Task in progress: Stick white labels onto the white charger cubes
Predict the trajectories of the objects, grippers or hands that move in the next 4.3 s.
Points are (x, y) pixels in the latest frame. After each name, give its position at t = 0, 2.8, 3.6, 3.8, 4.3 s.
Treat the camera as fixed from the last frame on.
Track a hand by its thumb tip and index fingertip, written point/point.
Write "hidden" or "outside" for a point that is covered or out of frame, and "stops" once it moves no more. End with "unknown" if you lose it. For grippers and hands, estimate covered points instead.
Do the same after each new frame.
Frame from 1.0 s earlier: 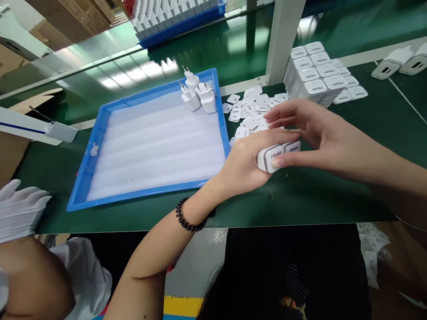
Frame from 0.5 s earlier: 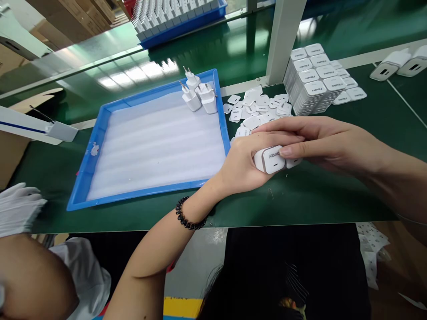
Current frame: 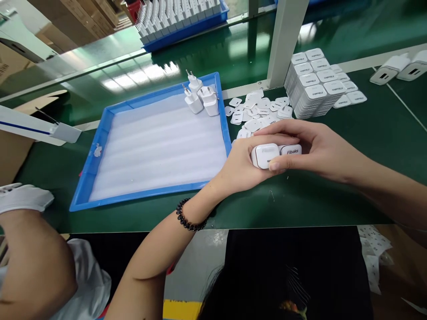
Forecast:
pair of white charger cubes: (276, 156) (182, 103) stops
white charger cube: hidden hidden (315, 159) (277, 133) (246, 111)
white charger cube: hidden hidden (307, 171) (268, 144) (224, 117)
left hand: (296, 170)/(304, 149) (278, 161)/(290, 158) (295, 166)/(323, 143) (270, 143)/(278, 114) (256, 119)/(240, 93)

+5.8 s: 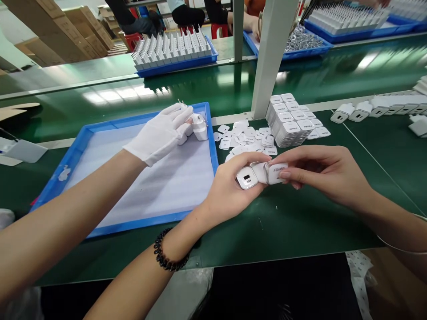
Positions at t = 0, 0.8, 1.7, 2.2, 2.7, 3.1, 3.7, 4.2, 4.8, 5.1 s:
white charger cube: (262, 172) (263, 173) (264, 176) (265, 177) (265, 178) (265, 177) (265, 177) (270, 176) (272, 185) (273, 180)
white charger cube: (246, 178) (248, 179) (249, 181) (250, 183) (250, 184) (250, 182) (249, 181) (248, 180) (250, 186) (248, 182)
white printed label: (278, 173) (276, 173) (276, 175) (278, 176) (278, 177) (277, 176) (276, 176) (276, 175) (278, 185) (279, 180)
left hand: (268, 180)/(272, 163) (266, 181)/(273, 164) (264, 183)/(276, 169) (264, 183)/(277, 171) (265, 184)/(277, 170) (265, 183)/(277, 169) (267, 184)/(277, 168) (274, 185)/(278, 169) (274, 189)/(284, 181) (280, 188)/(282, 172)
right hand: (278, 175)/(275, 169) (277, 174)/(276, 160) (272, 173)/(274, 163) (274, 172)/(277, 164) (273, 172)/(278, 164) (271, 179)/(279, 163) (271, 178)/(279, 164) (267, 186)/(264, 162) (273, 178)/(268, 177) (275, 178)/(262, 170)

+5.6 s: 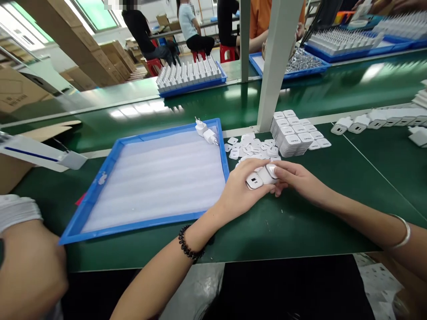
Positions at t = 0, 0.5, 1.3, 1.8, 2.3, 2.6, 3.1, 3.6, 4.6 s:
white charger cube: (268, 173) (189, 142) (193, 141) stops
white charger cube: (254, 180) (261, 183) (272, 188) (267, 192) (268, 187) (272, 188) (272, 190) (273, 191) (278, 196)
white printed label: hidden hidden hidden (283, 167) (280, 184) (279, 185) (279, 188) (279, 189) (282, 195)
left hand: (271, 184)/(270, 163) (195, 139)/(189, 133) (287, 188)/(285, 170) (298, 203)/(275, 186) (286, 197)/(269, 181) (289, 198)/(274, 182) (292, 201)/(276, 184) (292, 203)/(278, 185) (293, 210)/(282, 191)
right hand: (270, 170)/(265, 174) (272, 161)/(267, 165) (267, 166)/(268, 167) (284, 168)/(286, 167) (280, 184)/(283, 178) (279, 185)/(281, 178) (276, 187)/(282, 183) (277, 190)/(279, 178) (277, 185)/(287, 188)

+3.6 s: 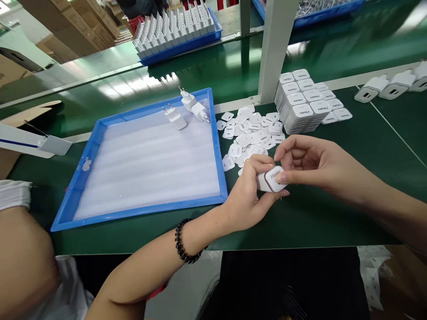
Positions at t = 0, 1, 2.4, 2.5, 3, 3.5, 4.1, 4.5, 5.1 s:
white charger cube: (268, 180) (274, 187) (259, 198) (257, 197) (257, 200) (269, 195) (172, 118) (170, 121) (170, 123)
white printed label: (276, 179) (279, 187) (263, 199) (261, 200) (260, 203) (273, 192) hidden hidden hidden
left hand: (291, 195)/(275, 174) (292, 203)/(280, 182) (287, 203)/(261, 197) (283, 201)/(261, 196) (283, 195)/(264, 196) (287, 185)/(273, 174) (192, 125)/(173, 113) (171, 133)/(172, 118) (176, 128)/(171, 113)
right hand: (273, 180)/(278, 164) (274, 175)/(286, 177) (271, 164)/(288, 178) (271, 164)/(287, 178) (269, 164)/(282, 179) (269, 156)/(279, 169) outside outside outside

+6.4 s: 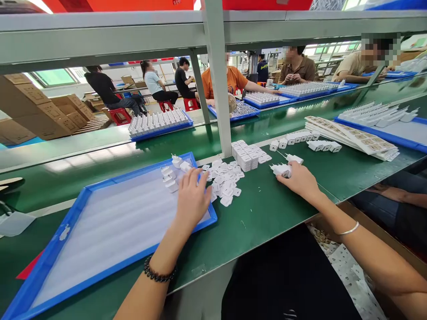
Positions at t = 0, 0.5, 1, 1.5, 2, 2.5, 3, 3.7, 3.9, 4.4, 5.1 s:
pair of white charger cubes: (282, 170) (227, 193) (205, 184) (211, 173) (217, 182) (226, 186) (228, 188) stops
white printed label: hidden hidden hidden (240, 180) (236, 176) (233, 182) (234, 185) stops
left hand: (211, 186)/(210, 174) (231, 201)/(233, 188) (218, 186)/(214, 177) (226, 178)/(216, 171) (230, 187)/(222, 176) (235, 192)/(230, 179) (237, 194)/(234, 180) stops
right hand: (277, 176)/(285, 167) (228, 206)/(222, 183) (229, 182)/(228, 178) (236, 185)/(243, 181) (235, 180)/(237, 179) (233, 188)/(239, 183) (233, 190)/(241, 185) (235, 191)/(243, 186) (235, 190)/(242, 187) (234, 191)/(242, 186) (233, 191)/(246, 177)

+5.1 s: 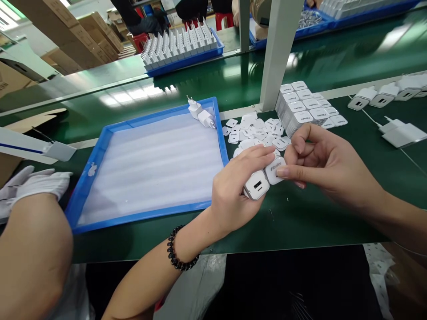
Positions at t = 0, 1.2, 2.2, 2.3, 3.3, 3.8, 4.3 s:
pair of white charger cubes: (266, 179) (267, 177) (267, 178) (264, 175) (241, 152) (248, 157) (258, 165)
white printed label: (276, 170) (279, 172) (280, 176) (277, 173) (250, 145) (257, 152) (265, 160)
white printed label: hidden hidden hidden hidden (263, 167) (283, 147) (280, 151)
left hand: (275, 180)/(282, 163) (290, 190)/(284, 165) (293, 197)/(285, 168) (293, 198)/(281, 165) (263, 161)/(246, 139) (268, 165)/(255, 145) (267, 170)/(266, 149)
right hand: (274, 179)/(305, 155) (271, 179)/(287, 161) (278, 167)/(272, 163) (279, 165)/(269, 161) (261, 174)/(262, 167) (272, 149)/(280, 148) (280, 153)/(287, 155)

